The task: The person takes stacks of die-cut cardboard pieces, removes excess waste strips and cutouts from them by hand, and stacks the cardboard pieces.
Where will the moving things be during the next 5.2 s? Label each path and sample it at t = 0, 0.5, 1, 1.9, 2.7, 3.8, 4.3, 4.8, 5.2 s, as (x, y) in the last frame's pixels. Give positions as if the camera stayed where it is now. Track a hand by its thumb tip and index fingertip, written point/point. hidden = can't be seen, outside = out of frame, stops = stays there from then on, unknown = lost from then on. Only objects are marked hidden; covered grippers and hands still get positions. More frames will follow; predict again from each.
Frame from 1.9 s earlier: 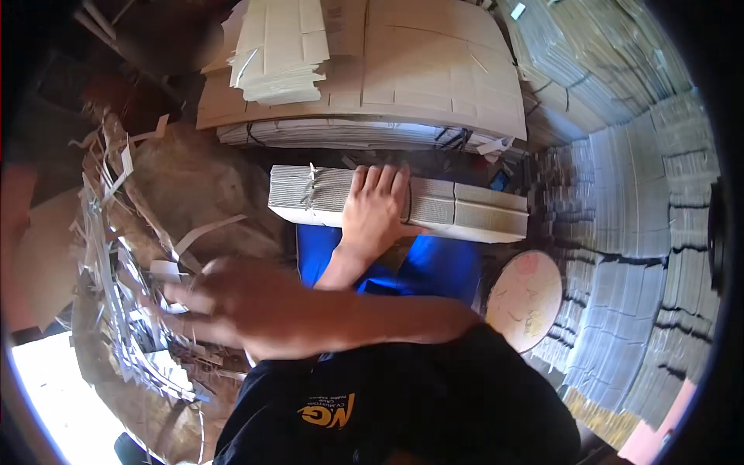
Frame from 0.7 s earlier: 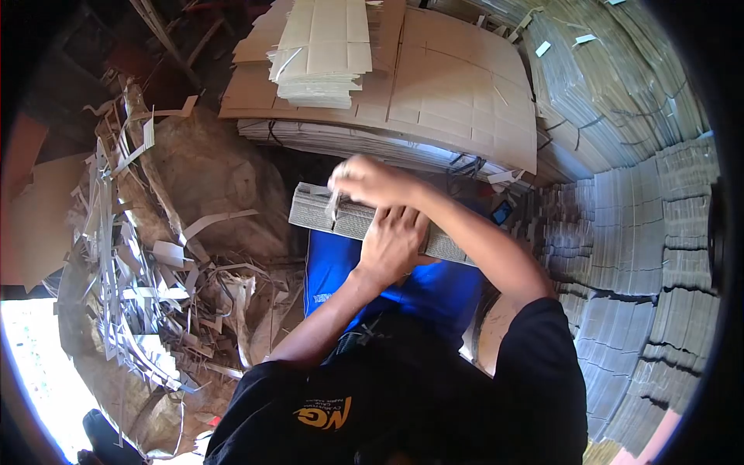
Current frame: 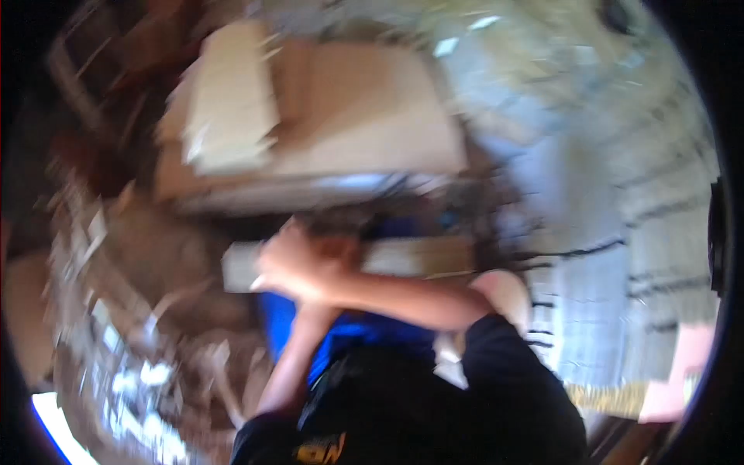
stack of die-cut cardboard pieces: (363, 260) (343, 192) (318, 101) (556, 297) (500, 309) (499, 306) (504, 312) (513, 313) (514, 313)

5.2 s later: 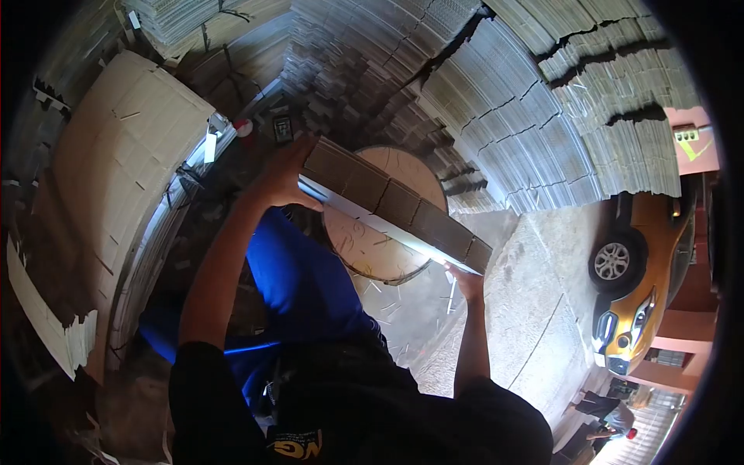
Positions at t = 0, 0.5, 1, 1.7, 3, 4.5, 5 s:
stack of die-cut cardboard pieces: (393, 206) (395, 208) (399, 195) (400, 188) (345, 243) stops
stack of die-cut cardboard pieces: (42, 312) (42, 312) (42, 312) (42, 312) (32, 311) (53, 339) (156, 387)
left hand: (314, 194)/(309, 132) (315, 186)/(318, 137) (327, 166)/(324, 137) (348, 138)/(329, 135) (53, 356)/(60, 352) (92, 386)/(95, 370) (164, 440)/(144, 403)
right hand: (447, 265)/(455, 253) (448, 263)/(456, 251) (466, 240)/(471, 231) (469, 227)/(464, 230) (53, 325)/(59, 300) (77, 343)/(76, 314) (208, 337)/(154, 316)

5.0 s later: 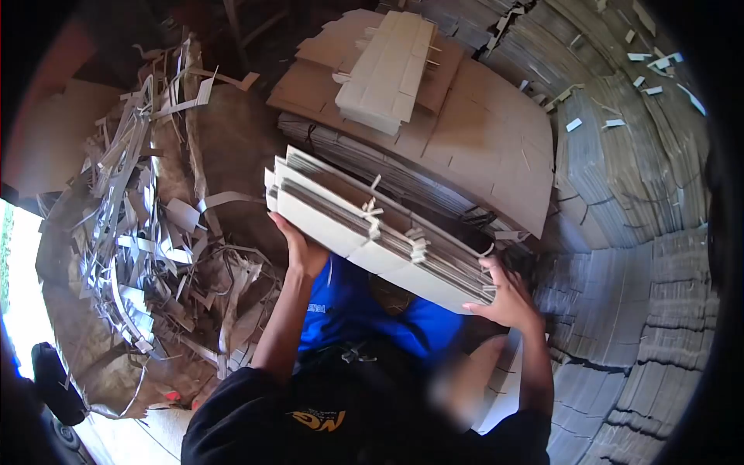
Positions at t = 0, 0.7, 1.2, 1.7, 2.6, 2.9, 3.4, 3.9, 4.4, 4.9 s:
stack of die-cut cardboard pieces: (378, 230) (397, 237) (431, 241) (449, 256) (430, 256) (480, 248) (476, 250) (482, 252) (446, 237) (444, 248)
bunch of cardboard waste strips: (416, 244) (416, 244) (416, 244) (416, 244) (416, 244) (416, 244) (416, 244) (416, 244) (419, 253) (475, 215)
left hand: (266, 209)/(307, 186) (323, 188)/(313, 161) (311, 185)/(328, 186) (312, 174)/(320, 187) (380, 225)/(372, 175) (389, 266)/(392, 208) (387, 264)/(389, 212) (388, 260)/(393, 212) (388, 258)/(388, 207) (385, 264)/(385, 213)
right hand: (471, 307)/(484, 258) (458, 308)/(480, 256) (539, 288)/(511, 256) (512, 293)/(510, 287) (511, 276)/(504, 271) (508, 273)/(510, 262) (496, 272)/(498, 264) (279, 247)/(293, 207) (425, 267)/(437, 245) (466, 214)/(466, 214)

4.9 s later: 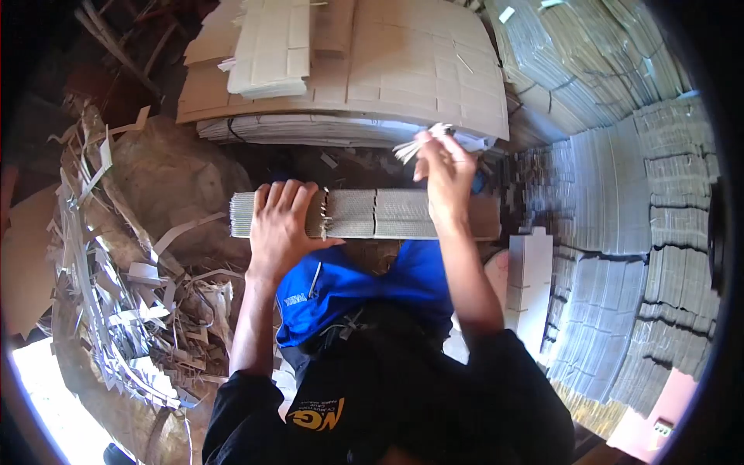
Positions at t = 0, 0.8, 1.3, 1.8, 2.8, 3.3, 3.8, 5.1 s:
stack of die-cut cardboard pieces: (366, 214) (353, 209) (359, 213) (382, 205) (395, 209) (404, 198) (356, 46) (391, 204)
bunch of cardboard waste strips: (325, 213) (318, 205) (323, 171) hidden hidden hidden hidden hidden
left hand: (337, 235)/(313, 184) (321, 223)/(306, 179) (334, 230)/(314, 183) (340, 228)/(318, 179) (352, 233)/(336, 180) (343, 226)/(311, 178) (404, 195)/(393, 172) (263, 157)/(261, 143)
right hand: (403, 149)/(403, 148) (323, 222)/(318, 186) (330, 178)/(336, 177) (216, 277)/(203, 258) (506, 168)/(500, 158) (380, 312)/(378, 302) (439, 195)/(476, 141) (486, 183)/(479, 168)

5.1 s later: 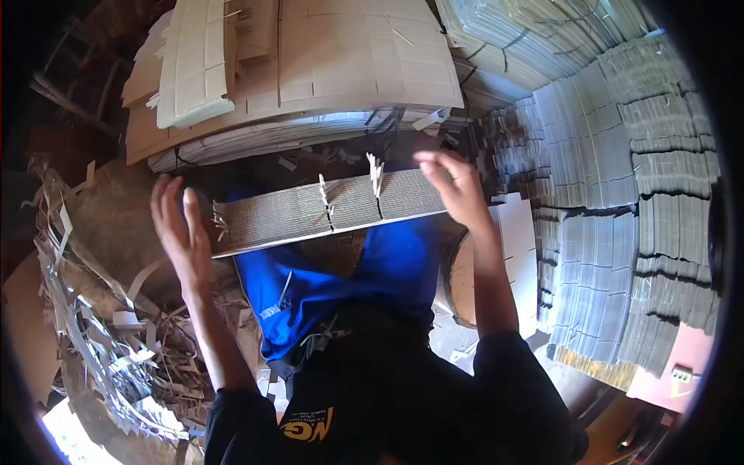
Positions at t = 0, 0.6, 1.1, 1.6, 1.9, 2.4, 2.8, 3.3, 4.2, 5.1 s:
stack of die-cut cardboard pieces: (331, 207) (313, 215) (310, 210) (308, 210) (313, 211) (323, 204) (310, 213) (317, 211) (316, 223) (303, 233)
bunch of cardboard waste strips: (375, 174) (369, 175) (408, 116) hidden hidden hidden hidden hidden hidden hidden
bunch of cardboard waste strips: (220, 221) (220, 221) (220, 221) (220, 221) (220, 221) (220, 221) (220, 221) (220, 221) (213, 229) (195, 73)
left hand: (185, 196)/(186, 178) (341, 235)/(299, 188) (333, 231)/(291, 190) (322, 232)/(287, 192) (333, 231)/(296, 186) (330, 227)/(296, 184) (328, 230)/(293, 187) (336, 234)/(297, 191) (341, 247)/(301, 197) (326, 255)/(294, 214)
right hand: (431, 164)/(424, 148) (373, 187)/(374, 174) (406, 111)/(398, 114) (296, 196)/(298, 165) (365, 176)/(365, 161) (229, 312)/(187, 245) (304, 210)/(309, 185) (180, 252)/(188, 235) (219, 235)/(238, 224) (217, 60)/(206, 77)

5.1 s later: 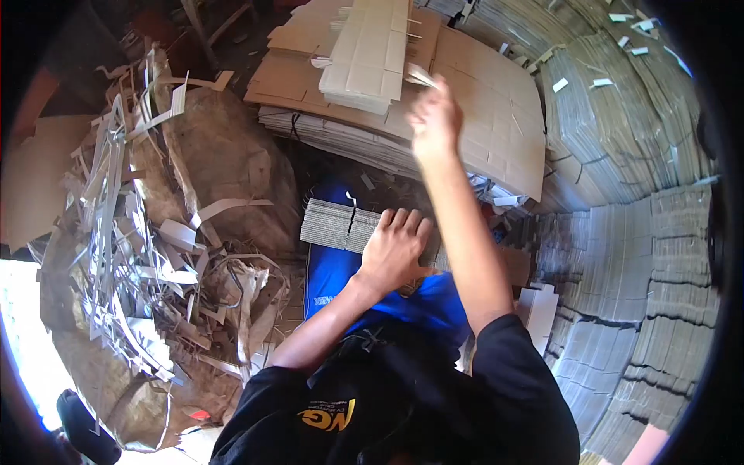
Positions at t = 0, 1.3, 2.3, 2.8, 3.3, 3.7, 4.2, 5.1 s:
stack of die-cut cardboard pieces: (421, 244) (438, 238) (461, 240) (597, 245) (594, 314) (549, 344) (570, 346) (553, 341)
left hand: (429, 269)/(422, 226) (435, 260)/(424, 219) (425, 241)/(430, 216) (540, 248)/(528, 216) (534, 291)/(528, 276) (488, 279)/(497, 259) (489, 278)/(497, 259) (335, 120)/(344, 125)
right hand: (434, 78)/(422, 85) (360, 196)/(370, 194) (406, 273)/(418, 271) (521, 276)/(538, 250) (587, 340)/(597, 335) (544, 364)/(559, 359) (552, 365)/(573, 367) (522, 262)/(524, 266)

